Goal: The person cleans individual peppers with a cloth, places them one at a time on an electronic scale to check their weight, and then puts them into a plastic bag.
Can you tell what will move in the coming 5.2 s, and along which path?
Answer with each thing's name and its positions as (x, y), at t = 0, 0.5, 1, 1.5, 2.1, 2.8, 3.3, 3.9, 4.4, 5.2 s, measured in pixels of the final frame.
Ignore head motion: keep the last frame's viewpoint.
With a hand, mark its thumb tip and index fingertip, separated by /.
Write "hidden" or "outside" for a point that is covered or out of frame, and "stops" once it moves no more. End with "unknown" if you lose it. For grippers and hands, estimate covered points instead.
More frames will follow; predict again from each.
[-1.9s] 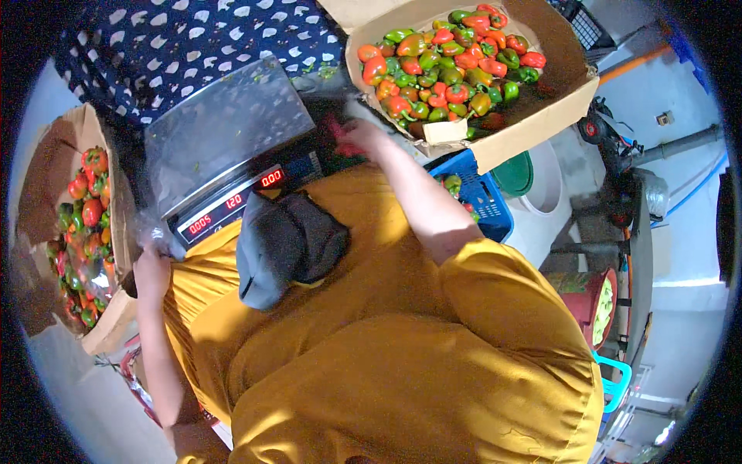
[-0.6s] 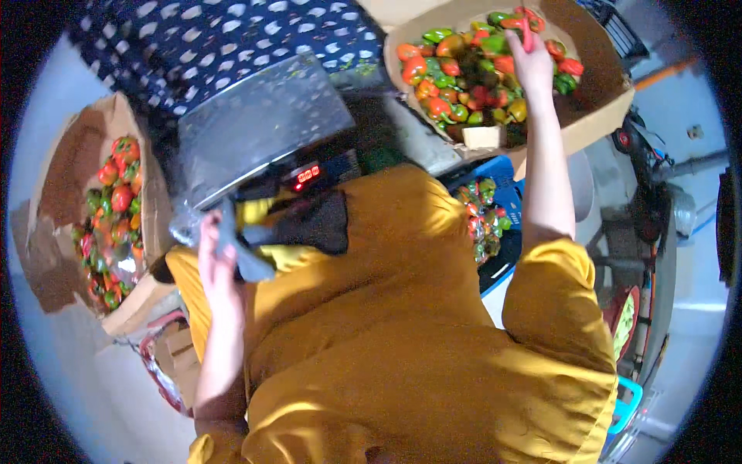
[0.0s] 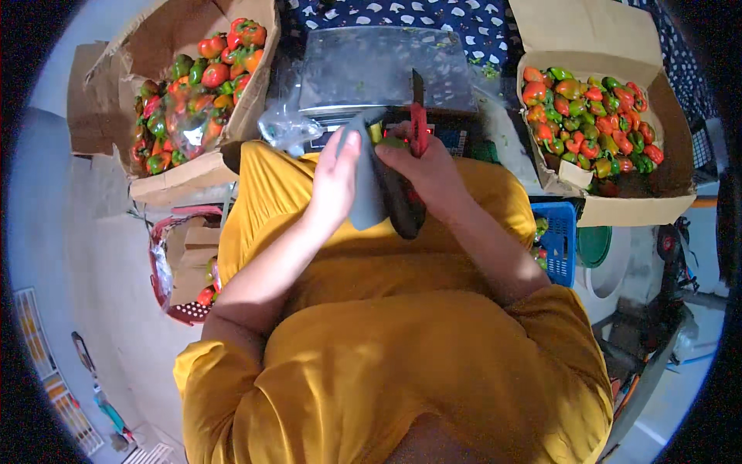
red-handled knife: (419, 114) (418, 75) (377, 117) (382, 146) (413, 101) (438, 65) (434, 66) (438, 50) (551, 65) (576, 133)
grey and yellow cloth: (380, 174) (380, 215) (374, 206) stops
bright green pepper: (393, 145) (388, 87) (333, 141) (332, 143) (342, 174) (418, 58) (409, 83) stops
left hand: (362, 138)/(365, 130) (368, 204)/(357, 186) (352, 151)/(335, 127) (354, 152)/(351, 142) (370, 190)/(370, 185) (365, 163)/(357, 135) (306, 104)/(295, 78) (299, 156)/(300, 147) (330, 198)/(324, 192) (366, 221)/(350, 211)
right hand: (382, 158)/(387, 141) (388, 106)/(408, 76) (384, 122)/(366, 123) (371, 159)/(382, 154) (446, 77)/(440, 92) (415, 68)/(435, 62) (431, 73)/(439, 65) (404, 20)/(400, 24) (538, 58)/(538, 61) (560, 95)/(571, 92)

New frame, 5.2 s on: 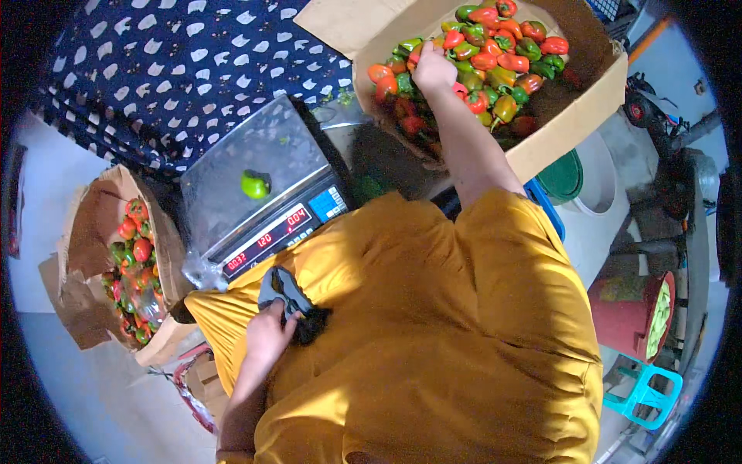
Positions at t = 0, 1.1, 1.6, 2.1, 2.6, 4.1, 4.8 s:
red-handled knife: (459, 89) hidden (410, 75) (256, 282) (258, 261) (252, 283) (252, 251)
grey and yellow cloth: (290, 304) (259, 322) (168, 352) (223, 313) (249, 304) (234, 316) (260, 324)
large olive-orange pepper: hidden hidden (370, 78) (297, 168) (236, 271) (231, 293) (239, 291)
left hand: (296, 316)/(280, 315) (212, 308)/(222, 289) (138, 360)/(127, 330) (222, 283)/(196, 262) (215, 269)/(218, 263) (212, 289)/(214, 273) (246, 300)/(254, 293)
right hand: (417, 67)/(427, 54) (431, 66)/(459, 46) (384, 74)/(390, 73) (231, 270)/(226, 269) (241, 277)/(237, 256) (240, 307)/(221, 258) (240, 271)/(231, 270)

